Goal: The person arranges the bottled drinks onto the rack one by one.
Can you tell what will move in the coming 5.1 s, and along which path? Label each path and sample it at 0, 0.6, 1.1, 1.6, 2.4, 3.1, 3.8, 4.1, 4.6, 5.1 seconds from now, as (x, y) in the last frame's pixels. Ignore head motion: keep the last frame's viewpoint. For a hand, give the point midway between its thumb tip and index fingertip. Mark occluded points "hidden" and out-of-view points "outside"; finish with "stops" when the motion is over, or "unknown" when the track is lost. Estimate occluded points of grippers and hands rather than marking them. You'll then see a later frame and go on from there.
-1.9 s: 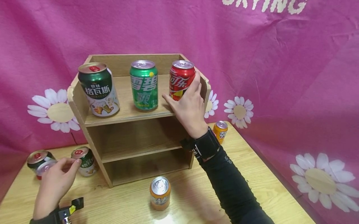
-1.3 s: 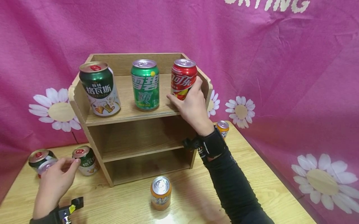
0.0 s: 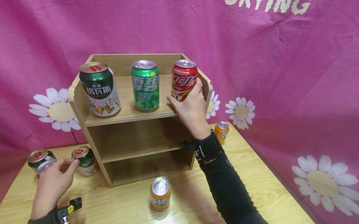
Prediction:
right hand: (183, 88) (183, 87) (183, 87) (184, 87) (184, 87) (183, 86) (185, 86) (185, 86) (190, 96) (193, 142)

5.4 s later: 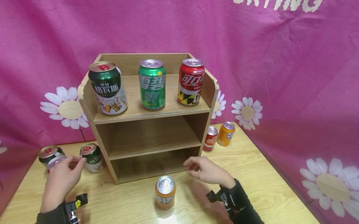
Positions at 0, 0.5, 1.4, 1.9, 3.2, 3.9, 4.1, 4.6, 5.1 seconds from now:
orange Fanta can: (165, 193) (165, 193) (164, 183) (151, 165) (143, 139) (140, 135) (137, 135) (131, 135) (127, 134)
right hand: (188, 167) (165, 186) (163, 177) (150, 157) (143, 129) (141, 134) (140, 136) (134, 135) (131, 135)

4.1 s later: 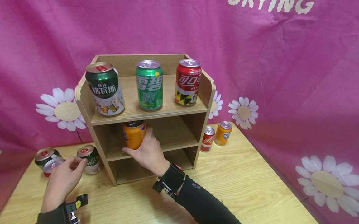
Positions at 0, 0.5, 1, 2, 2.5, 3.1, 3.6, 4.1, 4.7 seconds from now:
orange Fanta can: (135, 136) (128, 136) (125, 135) stops
right hand: (137, 136) (131, 136) (129, 136) (129, 135) (129, 137) (129, 136) (129, 136) (129, 136) (133, 135)

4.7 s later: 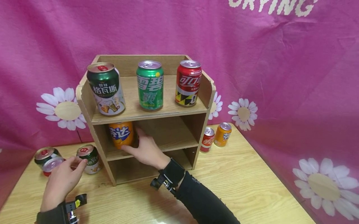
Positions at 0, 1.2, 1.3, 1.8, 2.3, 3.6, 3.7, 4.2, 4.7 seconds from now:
red Coca-Cola can with blue and white pattern: (56, 169) (61, 170) (62, 170) (61, 172) (68, 167) (76, 163) (83, 163) (128, 163) (146, 144)
left hand: (92, 159) (70, 159) (68, 159) (66, 162) (73, 156) (86, 149) (93, 151) (136, 151) (152, 135)
right hand: (133, 135) (178, 173) (179, 173) (182, 172) (182, 171) (182, 170) (183, 170) (186, 171) (193, 171)

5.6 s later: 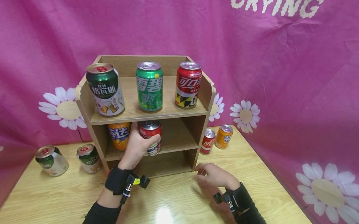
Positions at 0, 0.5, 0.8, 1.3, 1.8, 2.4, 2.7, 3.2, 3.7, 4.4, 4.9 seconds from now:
left hand: (156, 124) (157, 122) (157, 123) (157, 133) stops

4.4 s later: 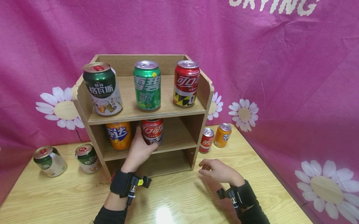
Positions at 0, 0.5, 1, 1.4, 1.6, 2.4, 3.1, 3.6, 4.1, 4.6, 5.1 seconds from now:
green and white kvass can: (88, 159) (88, 159) (88, 159) (88, 159) (88, 159) (89, 158) (87, 159) (86, 158) (83, 155) (68, 151) (60, 152)
left hand: (155, 132) (156, 132) (153, 140) (144, 157) (123, 166) (93, 149) (90, 148) (92, 150) (89, 147) (76, 141) (72, 142)

